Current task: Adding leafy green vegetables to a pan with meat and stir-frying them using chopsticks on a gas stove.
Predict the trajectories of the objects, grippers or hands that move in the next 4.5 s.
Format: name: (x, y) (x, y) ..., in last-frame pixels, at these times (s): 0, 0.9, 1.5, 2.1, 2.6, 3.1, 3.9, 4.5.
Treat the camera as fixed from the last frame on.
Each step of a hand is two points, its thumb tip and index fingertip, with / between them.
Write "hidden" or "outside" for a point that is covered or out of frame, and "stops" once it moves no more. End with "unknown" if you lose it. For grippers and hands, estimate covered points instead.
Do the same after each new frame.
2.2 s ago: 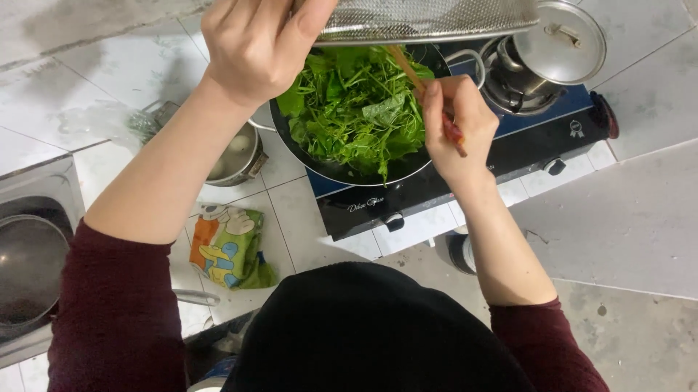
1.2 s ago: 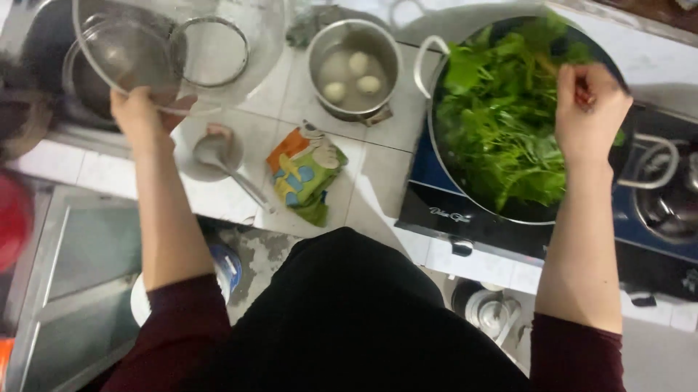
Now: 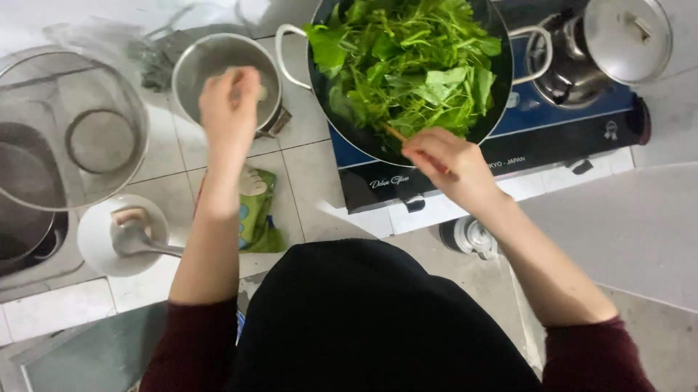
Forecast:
pair of wooden chopsticks: (417, 150) (423, 125) (454, 141) (459, 134) (461, 107) (562, 142) (538, 139) (575, 128)
leafy green vegetables: (409, 65) (432, 65) (430, 70) (446, 58) (442, 67) (457, 72) (472, 83) (457, 83)
left hand: (248, 71)/(255, 77) (287, 48)/(286, 54) (289, 48)/(288, 49) (279, 60)/(273, 61) (292, 58)/(285, 60) (289, 60)/(285, 53) (417, 58)/(418, 45) (456, 61)/(476, 6)
right hand: (408, 156)/(407, 148) (426, 124)/(426, 122) (450, 144)/(451, 139) (453, 129)/(452, 133) (468, 110)/(462, 117) (608, 139)/(575, 142) (544, 148)/(534, 143) (636, 149)/(591, 140)

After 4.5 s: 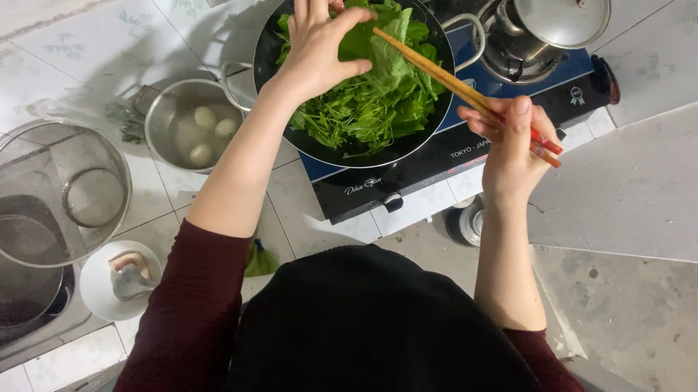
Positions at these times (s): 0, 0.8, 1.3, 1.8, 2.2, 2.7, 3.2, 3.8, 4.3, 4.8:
pair of wooden chopsticks: (469, 95) (447, 109) (411, 127) (453, 113) (429, 119) (418, 115) (381, 117) (400, 120) (411, 150) (462, 156)
left hand: (370, 62)/(368, 12) (343, 62)/(331, 51) (352, 80)/(345, 74) (349, 92)/(334, 63) (331, 30)/(321, 40) (336, 34)/(333, 41) (341, 62)/(334, 68) (307, 53)/(304, 41) (320, 92)/(318, 89) (359, 137)/(354, 135)
right hand: (520, 100)/(490, 102) (445, 121)/(446, 109) (419, 128)/(403, 118) (469, 116)/(468, 105) (450, 117)/(436, 115) (434, 116)/(422, 121) (377, 130)/(377, 127) (413, 126)/(407, 128) (403, 150)/(401, 154) (461, 155)/(455, 161)

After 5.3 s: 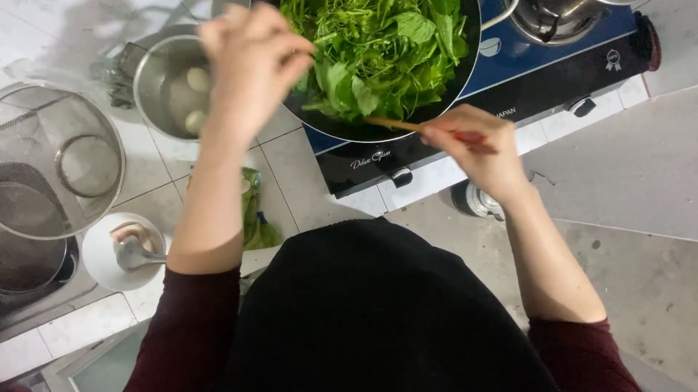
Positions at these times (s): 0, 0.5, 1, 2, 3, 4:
pair of wooden chopsticks: (428, 130) (451, 125) (425, 113) outside outside (412, 111)
leafy green vegetables: (380, 49) (358, 52) (358, 45) (366, 21) (363, 33) (357, 49)
left hand: (310, 61)/(309, 52) (198, 49)/(200, 65) (209, 48)/(216, 58) (214, 50)/(222, 50) (213, 44)/(214, 48) (214, 47)/(213, 43)
right hand: (430, 135)/(425, 129) (447, 128)/(446, 129) (415, 101)/(414, 102) outside outside (424, 114)/(418, 108)

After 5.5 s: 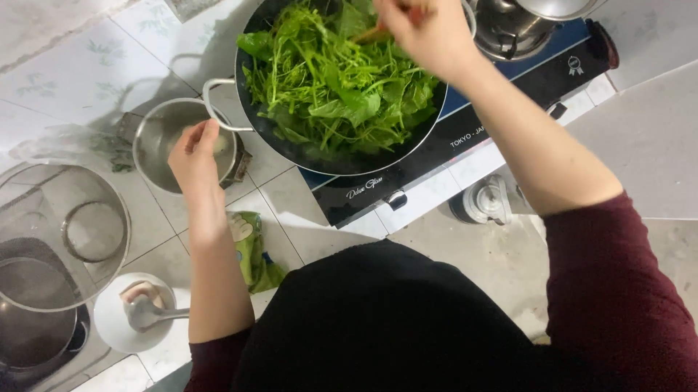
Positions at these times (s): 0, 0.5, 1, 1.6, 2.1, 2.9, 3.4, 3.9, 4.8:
pair of wooden chopsticks: (387, 26) (374, 146) (371, 177) (465, 7) outside (393, 111) (351, 166) (369, 169) (287, 65)
left hand: (215, 118)/(213, 122) (215, 119)/(213, 124) (210, 122)/(208, 123) (207, 122)/(204, 122) (209, 129)/(211, 128) (176, 146)/(176, 134) (182, 149)/(180, 136) (183, 143)/(180, 135) (200, 139)/(200, 130)
right hand: (380, 4)/(392, 37) (366, 158)/(372, 162) (379, 184)/(372, 179) outside/(471, 4) outside (383, 107)/(395, 119) (347, 178)/(348, 177) (367, 171)/(371, 170) (291, 58)/(285, 65)

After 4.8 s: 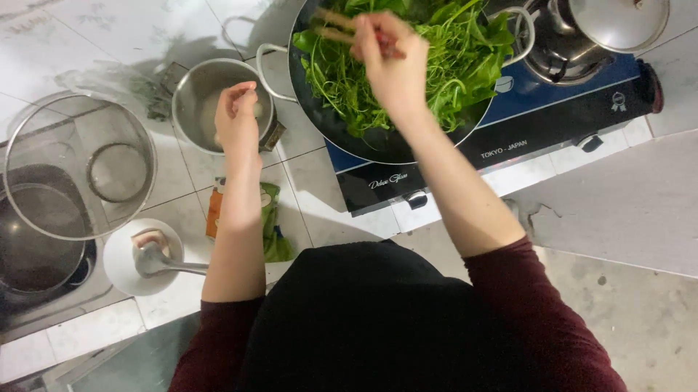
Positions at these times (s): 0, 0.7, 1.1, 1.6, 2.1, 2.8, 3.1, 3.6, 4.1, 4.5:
pair of wooden chopsticks: (360, 35) (559, 82) (455, 101) outside (419, 73) (441, 160) (455, 156) (489, 85) (544, 93) (476, 57)
leafy green vegetables: (409, 63) (407, 58) (404, 64) (402, 67) (397, 73) (404, 73) (403, 72) (398, 67) stops
left hand: (252, 97)/(254, 88) (262, 78)/(263, 81) (261, 75)/(263, 85) (239, 85)/(240, 84) (254, 91)/(256, 89) (265, 86)/(262, 81) (260, 89)/(260, 84) (264, 86)/(265, 85) stops
right hand: (367, 28)/(357, 35) (572, 73)/(566, 83) (450, 91)/(451, 95) outside (419, 74)/(416, 75) (435, 164)/(436, 161) (451, 158)/(453, 154) (488, 81)/(486, 91) (557, 80)/(548, 87) (465, 51)/(462, 61)

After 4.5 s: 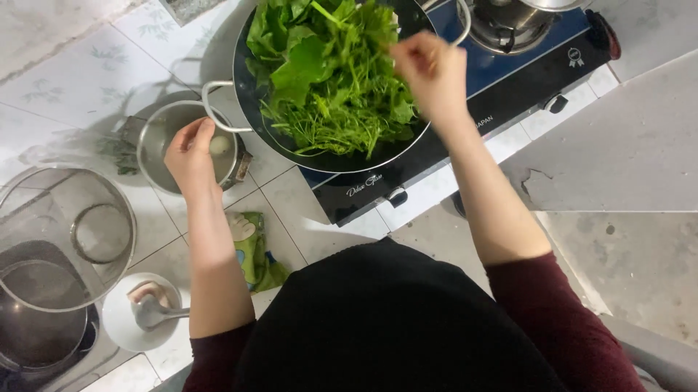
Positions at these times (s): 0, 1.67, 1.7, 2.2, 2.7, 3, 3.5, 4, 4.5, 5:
pair of wooden chopsticks: (406, 52) outside (306, 10) (340, 99) (334, 48) (331, 21) (352, 80) (321, 106) (379, 169) (414, 121)
leafy green vegetables: (333, 74) (330, 82) (331, 83) (316, 77) (321, 83) (324, 85) (317, 89) (333, 87) (330, 89) (321, 78)
left hand: (209, 120)/(208, 118) (203, 126)/(202, 123) (203, 126)/(202, 123) (208, 123)/(208, 126) (202, 124)/(202, 127) (198, 128)/(204, 128) (205, 131)/(204, 125) (199, 137)/(198, 134) (214, 120)/(209, 121) (207, 122)/(204, 124)
right hand: (394, 49)/(394, 59) outside (312, 8)/(313, 11) (341, 98)/(339, 97) unknown

